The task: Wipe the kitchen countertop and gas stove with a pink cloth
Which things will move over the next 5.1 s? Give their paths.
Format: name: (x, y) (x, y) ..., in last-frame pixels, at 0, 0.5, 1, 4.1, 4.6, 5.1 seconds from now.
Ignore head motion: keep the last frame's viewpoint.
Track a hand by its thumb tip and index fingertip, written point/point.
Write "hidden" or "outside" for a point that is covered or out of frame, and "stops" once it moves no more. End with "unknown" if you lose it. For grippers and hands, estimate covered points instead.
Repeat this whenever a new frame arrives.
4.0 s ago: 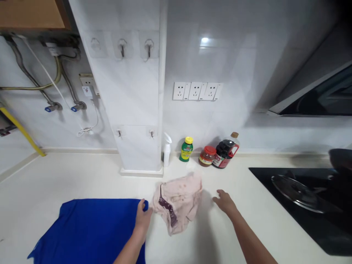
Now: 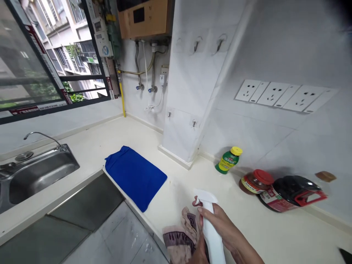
pink cloth with purple stripe: (183, 238) (183, 238) (183, 238) (183, 238) (183, 238) (180, 222)
white spray bottle: (211, 229) (199, 236) (197, 233) outside outside outside
right hand: (198, 208)/(194, 204) (185, 209)/(185, 210) (181, 205)/(184, 207) (220, 222)/(219, 218) (310, 262)/(307, 261) outside

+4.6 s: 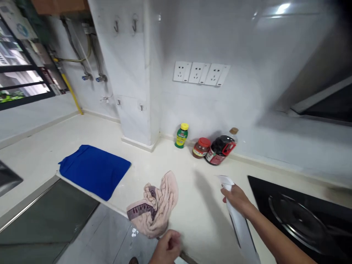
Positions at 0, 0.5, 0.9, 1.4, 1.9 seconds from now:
pink cloth with purple stripe: (155, 207) (151, 200) (148, 198) (148, 197) (155, 188)
white spray bottle: (238, 220) outside (214, 255) outside outside
left hand: (185, 242)/(182, 239) (158, 226)/(156, 216) (161, 223)/(157, 211) (164, 222)/(160, 212) (158, 185)/(157, 184)
right hand: (222, 190)/(222, 190) (251, 261)/(244, 249) outside/(211, 251) outside (216, 240)/(213, 232)

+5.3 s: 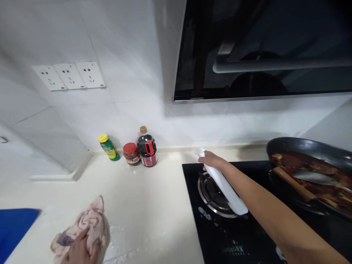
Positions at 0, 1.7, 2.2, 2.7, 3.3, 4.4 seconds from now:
pink cloth with purple stripe: hidden (80, 240) outside (117, 261) (152, 254) (143, 247)
white spray bottle: (224, 187) (81, 160) stops
right hand: (198, 162)/(199, 159) (75, 162)/(87, 151) outside/(71, 244) (145, 230)/(135, 227) outside outside/(148, 246)

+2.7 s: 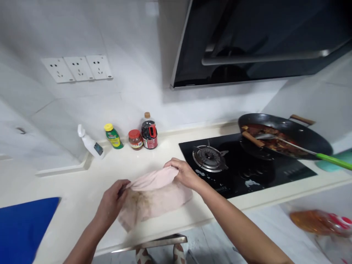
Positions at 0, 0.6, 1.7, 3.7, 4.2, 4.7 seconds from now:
pink cloth with purple stripe: (154, 197) (170, 204) (160, 203) (90, 221) (98, 206) (96, 212)
left hand: (127, 193)/(129, 189) (159, 223)/(162, 212) (161, 222)/(159, 206) (88, 213)/(74, 208) (94, 190)/(91, 181) (91, 204)/(83, 198)
right hand: (169, 176)/(162, 175) (201, 221)/(193, 211) (164, 217)/(164, 202) (104, 227)/(97, 225) unknown

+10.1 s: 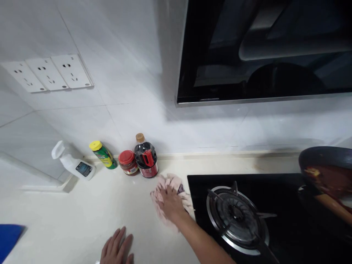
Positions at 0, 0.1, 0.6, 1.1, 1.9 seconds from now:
pink cloth with purple stripe: (173, 199) (170, 213) (185, 180) (189, 191) outside
right hand: (160, 202)/(160, 191) (162, 219)/(160, 207) (182, 182)/(185, 174) (181, 187)/(188, 178) outside

